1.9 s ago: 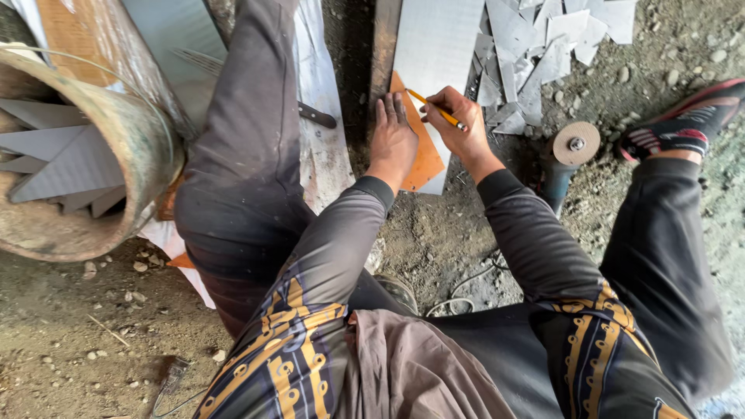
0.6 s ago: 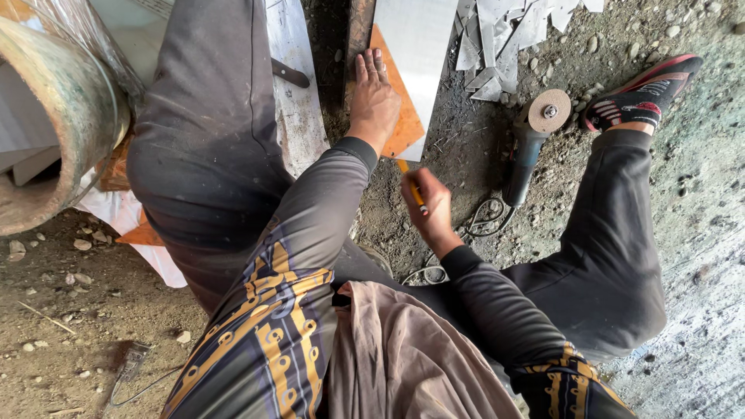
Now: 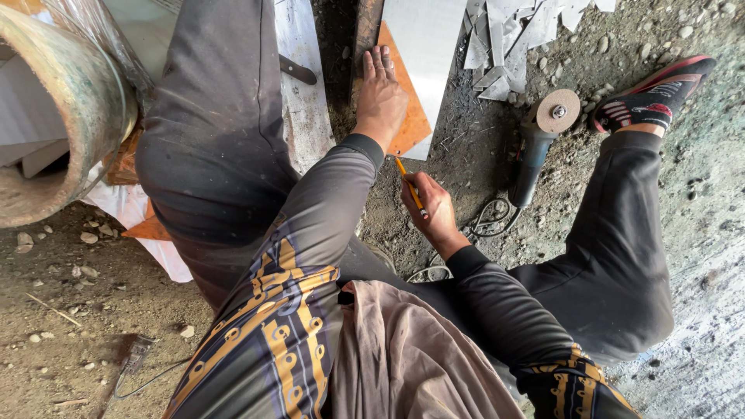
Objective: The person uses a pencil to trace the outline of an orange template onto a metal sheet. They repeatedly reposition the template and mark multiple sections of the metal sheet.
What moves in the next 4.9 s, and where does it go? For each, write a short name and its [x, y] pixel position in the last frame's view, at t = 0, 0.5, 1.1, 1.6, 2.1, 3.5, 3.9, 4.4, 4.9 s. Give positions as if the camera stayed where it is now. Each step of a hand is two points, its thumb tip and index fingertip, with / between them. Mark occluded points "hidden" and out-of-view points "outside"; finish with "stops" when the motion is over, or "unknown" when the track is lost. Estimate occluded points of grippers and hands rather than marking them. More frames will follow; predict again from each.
yellow pencil: [411, 187] [398, 179] [427, 150] [410, 181] [450, 193] [421, 134] stops
orange pointed template: [409, 107] [408, 106] [395, 108] [375, 134] [427, 118] [408, 75] stops
left hand: [392, 90]/[385, 76] [391, 95]/[382, 92] [376, 116]/[381, 62] [366, 132]/[345, 119] [401, 108]/[405, 106] [404, 140]/[399, 83] stops
right hand: [403, 186]/[408, 182] [389, 176]/[393, 171] [423, 145]/[423, 146] [399, 173]/[395, 172] [478, 131]/[444, 150] [411, 135]/[413, 144] [411, 135]/[412, 144] [411, 136]/[412, 147] [413, 134]/[417, 142]

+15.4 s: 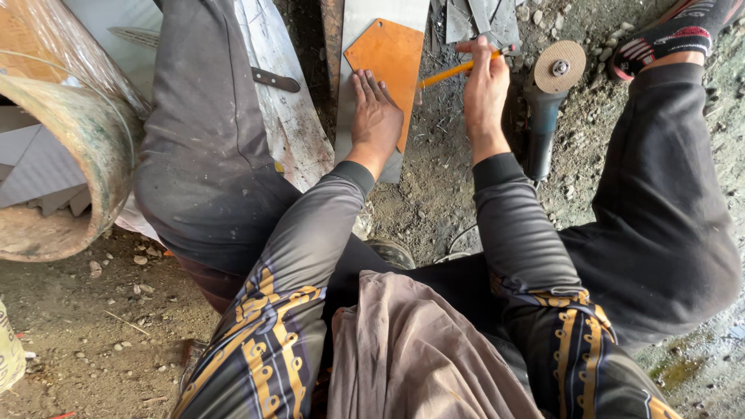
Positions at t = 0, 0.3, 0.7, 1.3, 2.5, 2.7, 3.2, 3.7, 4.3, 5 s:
yellow pencil: [459, 70] [406, 23] [352, 7] outside outside outside [477, 47] [442, 121] [593, 174] [581, 188]
orange pointed template: [388, 70] [384, 72] [381, 65] [385, 62] [385, 61] [385, 61] [386, 66] [409, 116] [543, 155] [553, 183]
long metal sheet: [384, 12] [384, 12] [384, 12] [384, 12] [384, 12] [384, 12] [384, 12] [384, 12] [391, 74] [403, 68]
left hand: [385, 109]/[380, 78] [379, 108]/[376, 76] [382, 103]/[374, 75] [385, 106]/[377, 76] [380, 105]/[377, 73] [380, 104]/[376, 73] [381, 104]/[378, 74] [383, 124]/[376, 110] [412, 190]/[409, 195] [362, 5]/outside
right hand: [485, 40]/[461, 50] [405, 5]/[403, 13] outside/[351, 6] outside outside outside [483, 32]/[486, 46] [426, 125]/[429, 128] [567, 167]/[565, 159] [570, 187]/[580, 186]

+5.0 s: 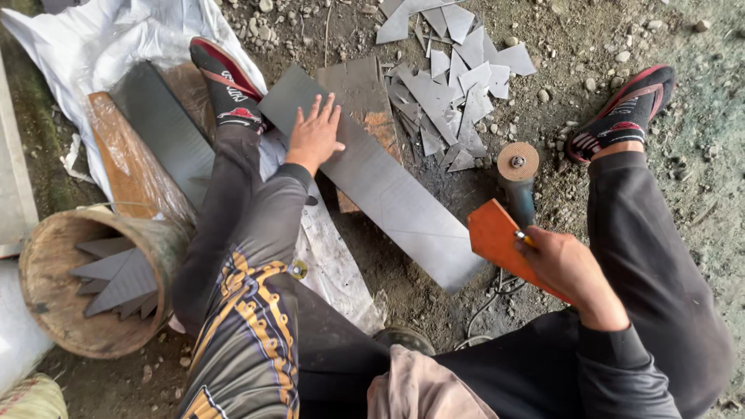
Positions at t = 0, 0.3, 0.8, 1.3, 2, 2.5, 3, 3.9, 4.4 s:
yellow pencil: [530, 242] [524, 231] [448, 294] [470, 294] [469, 303] [469, 302] [461, 259] [464, 234] [485, 219]
orange pointed template: [506, 242] [501, 227] [441, 315] [444, 293] [441, 295] [443, 305] [454, 275] [452, 241] [467, 190]
long metal sheet: [372, 180] [371, 171] [370, 171] [376, 164] [384, 189] [396, 180] [410, 115] [370, 150] [372, 163]
left hand: [344, 150]/[337, 106] [349, 170]/[341, 107] [340, 119]/[322, 73] [331, 121]/[309, 72] [336, 128]/[306, 134] [333, 110]/[302, 125] [315, 166]/[317, 191] [364, 220]/[360, 225] [266, 219]/[262, 215]
right hand: [519, 242]/[530, 241] [517, 232]/[530, 234] [444, 299]/[449, 299] [454, 279]/[458, 272] [450, 282]/[451, 273] [448, 291]/[451, 273] [457, 265]/[464, 254] [448, 236]/[457, 230] [467, 198]/[468, 197]

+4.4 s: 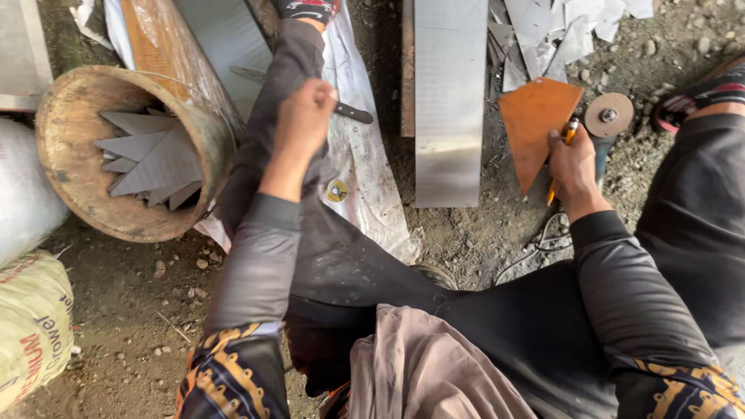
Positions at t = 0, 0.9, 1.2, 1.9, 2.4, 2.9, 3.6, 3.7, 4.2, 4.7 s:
yellow pencil: [563, 157] [529, 186] [533, 199] [545, 213] [491, 151] [469, 139] [461, 131] [460, 130] [461, 127] [460, 124]
orange pointed template: [537, 125] [525, 104] stops
orange pointed template: hidden [269, 206] [258, 207] [462, 208] [453, 152] [440, 138] [439, 131] [438, 129] [437, 125] [438, 121]
left hand: [334, 92]/[327, 87] [269, 230]/[249, 226] [237, 229]/[235, 237] [431, 178]/[419, 172] [407, 148]/[401, 155] [420, 148]/[417, 155] [422, 162]/[416, 151] [423, 161]/[420, 150] [422, 154]/[422, 141] [421, 152]/[423, 141]
right hand: [552, 130]/[551, 129] [510, 185]/[523, 178] [515, 195]/[523, 180] [506, 201]/[499, 198] [479, 157]/[481, 153] [463, 145]/[467, 136] [452, 143]/[456, 116] [452, 142]/[456, 115] [450, 138]/[457, 110] [449, 136]/[457, 107]

